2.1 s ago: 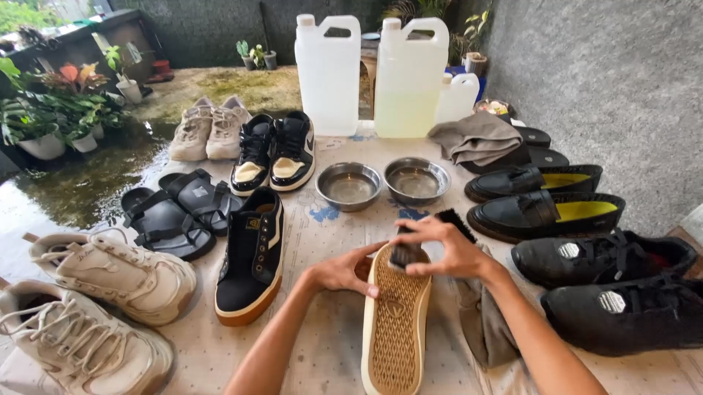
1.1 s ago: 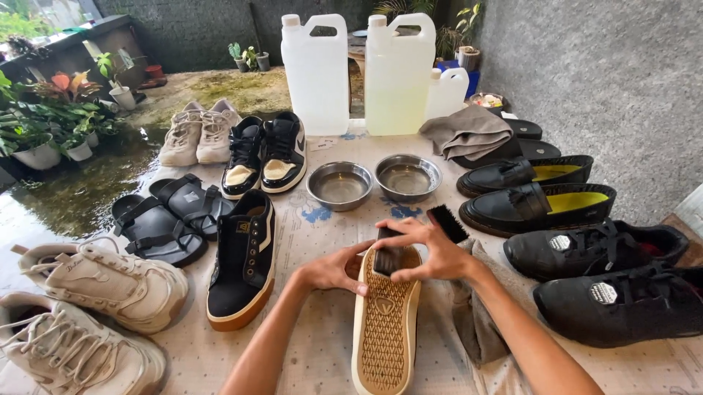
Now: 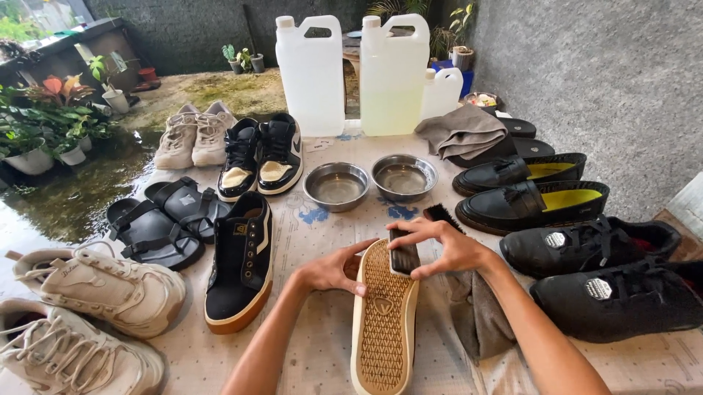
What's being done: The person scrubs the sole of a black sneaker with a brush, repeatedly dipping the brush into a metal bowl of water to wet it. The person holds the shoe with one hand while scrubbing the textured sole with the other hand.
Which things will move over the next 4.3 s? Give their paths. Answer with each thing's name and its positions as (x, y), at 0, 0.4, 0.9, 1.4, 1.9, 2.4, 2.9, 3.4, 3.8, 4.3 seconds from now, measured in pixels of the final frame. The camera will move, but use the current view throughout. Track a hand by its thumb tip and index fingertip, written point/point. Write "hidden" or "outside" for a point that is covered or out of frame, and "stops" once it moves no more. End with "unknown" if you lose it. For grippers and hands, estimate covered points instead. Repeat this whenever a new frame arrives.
small dark scrubbing brush: (402, 251) (409, 245) (407, 228) (402, 235) (388, 249) (373, 254) (375, 247) (385, 251) stops
left hand: (366, 297)/(382, 235) (367, 296)/(382, 235) (366, 295)/(382, 235) (367, 296)/(384, 235) (367, 298)/(381, 236) (366, 294)/(378, 238) (368, 291)/(379, 235) (366, 296)/(377, 233) (358, 302)/(375, 228) (379, 337)/(354, 265)
right hand: (408, 279)/(387, 243) (413, 269)/(394, 235) (407, 251)/(397, 222) (402, 260)/(393, 229) (385, 272)/(375, 242) (373, 277)/(362, 247) (367, 264)/(362, 240) (386, 274)/(375, 243) stops

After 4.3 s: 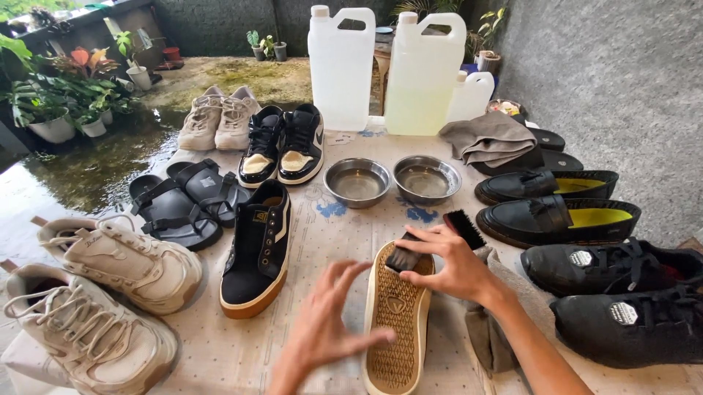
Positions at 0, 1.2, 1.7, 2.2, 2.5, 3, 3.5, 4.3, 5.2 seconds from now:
black sneaker with gum sole: (398, 316) (374, 283) (375, 283) (382, 282) (381, 284) (382, 284) (378, 285) (375, 280) (369, 281)
small dark scrubbing brush: (405, 253) (399, 247) (402, 234) (417, 226) (398, 235) (410, 224) (394, 250) (410, 242) (406, 252)
left hand: (398, 340)/(375, 264) (373, 300)/(350, 263) (375, 305)/(353, 267) (377, 307)/(355, 268) (376, 309)/(355, 269) (378, 310)/(354, 269) (376, 309)/(352, 270) (371, 303)/(348, 267) (365, 290)/(341, 266)
right hand: (401, 280)/(397, 240) (393, 273)/(391, 233) (391, 251)/(394, 220) (406, 234)/(411, 214) (385, 252)/(387, 221) (398, 241)/(405, 212) (387, 272)/(384, 234) (400, 263)/(405, 225) (395, 277)/(399, 237)

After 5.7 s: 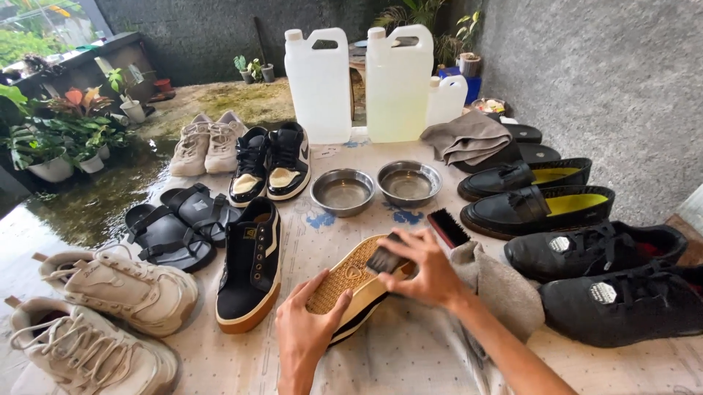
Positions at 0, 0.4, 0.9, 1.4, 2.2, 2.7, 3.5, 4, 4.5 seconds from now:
black sneaker with gum sole: (354, 283) (353, 283) (354, 284) (359, 286) (356, 293) (361, 291) (358, 301) stops
small dark scrubbing brush: (387, 255) (391, 253) (397, 252) (413, 240) (375, 251) (391, 240) (372, 254) (369, 256) (375, 253)
left hand: (349, 291)/(329, 272) (347, 289)/(328, 271) (348, 292)/(327, 274) (345, 300)/(328, 280) (352, 308)/(329, 278) (357, 312)/(332, 280) stops
right hand: (380, 281)/(380, 238) (383, 277)/(385, 237) (392, 267)/(387, 235) (401, 253)/(408, 229) (368, 272)/(371, 235) (381, 257)/(386, 225) (366, 279)/(365, 236) (364, 282)/(362, 239) (371, 280)/(369, 236)

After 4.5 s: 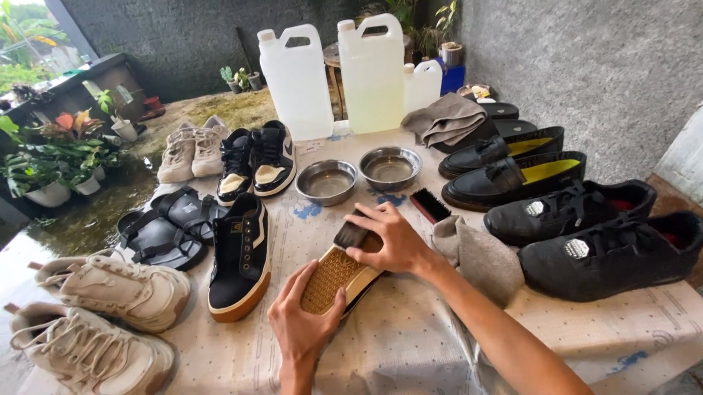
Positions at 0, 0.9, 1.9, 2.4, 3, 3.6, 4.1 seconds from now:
small dark scrubbing brush: (354, 230) (368, 220) (354, 236) (354, 238) (372, 222) (383, 219) (384, 217)
left hand: (341, 287)/(318, 260) (338, 287)/(315, 260) (330, 280)/(311, 261) (327, 278)/(308, 260) (324, 274)/(306, 261) (331, 280)/(309, 261) (329, 278)/(308, 262)
right hand: (350, 255)/(347, 216) (356, 240)/(360, 209) (350, 258)/(348, 220) (351, 260)/(348, 223) (359, 238)/(365, 211) (369, 231)/(384, 207) (370, 229)/(386, 207)

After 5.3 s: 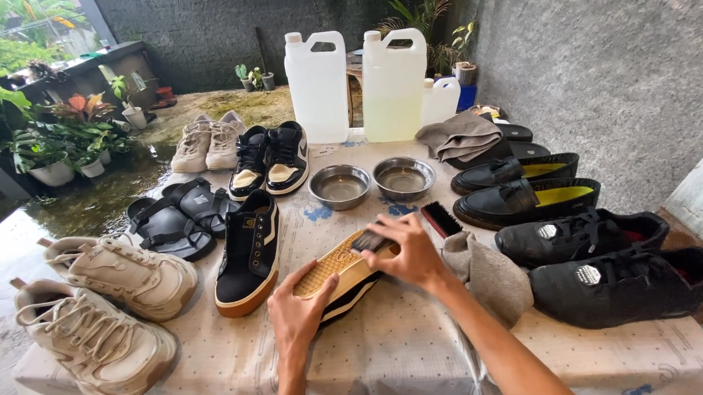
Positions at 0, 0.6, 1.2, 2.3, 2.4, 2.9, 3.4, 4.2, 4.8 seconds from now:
black sneaker with gum sole: (343, 273) (344, 269) (346, 269) (353, 268) (355, 269) (364, 272) (372, 282) (361, 277) (352, 276)
small dark scrubbing brush: (371, 239) (405, 224) (404, 231) (399, 226) (403, 222) (406, 213) (401, 215) (404, 219) (403, 208)
left hand: (336, 277)/(315, 262) (334, 275)/(314, 262) (334, 275)/(316, 263) (343, 284)/(317, 263) (346, 286)/(318, 263) (358, 302)/(328, 264) (372, 312)/(343, 279) (359, 309)/(324, 272) (353, 313)/(313, 288)
right hand: (363, 257)/(368, 224) (393, 236)/(400, 204) (404, 242)/(390, 221) (393, 232)/(392, 217) (390, 229)/(396, 216) (392, 217)/(404, 206) (393, 217)/(395, 210) (397, 227)/(395, 209) (404, 214)/(390, 200)

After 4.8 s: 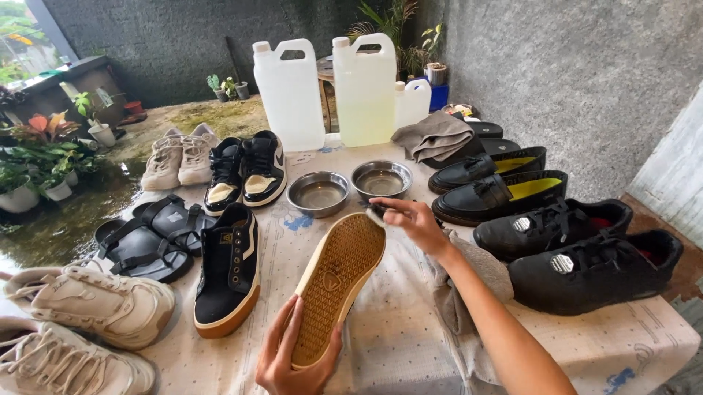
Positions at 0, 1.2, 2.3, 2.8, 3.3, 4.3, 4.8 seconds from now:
small dark scrubbing brush: (382, 213) (358, 238) (356, 239) (348, 254) (355, 242) (354, 244) (353, 248)
left hand: (339, 323)/(296, 302) (342, 324)/(307, 294) (333, 315)/(304, 279) stops
right hand: (384, 219)/(369, 205) (348, 255)/(349, 226) (347, 258)/(347, 225) (346, 277)/(334, 240) (346, 263)/(343, 229) (345, 268)/(339, 232) (348, 272)/(335, 237)

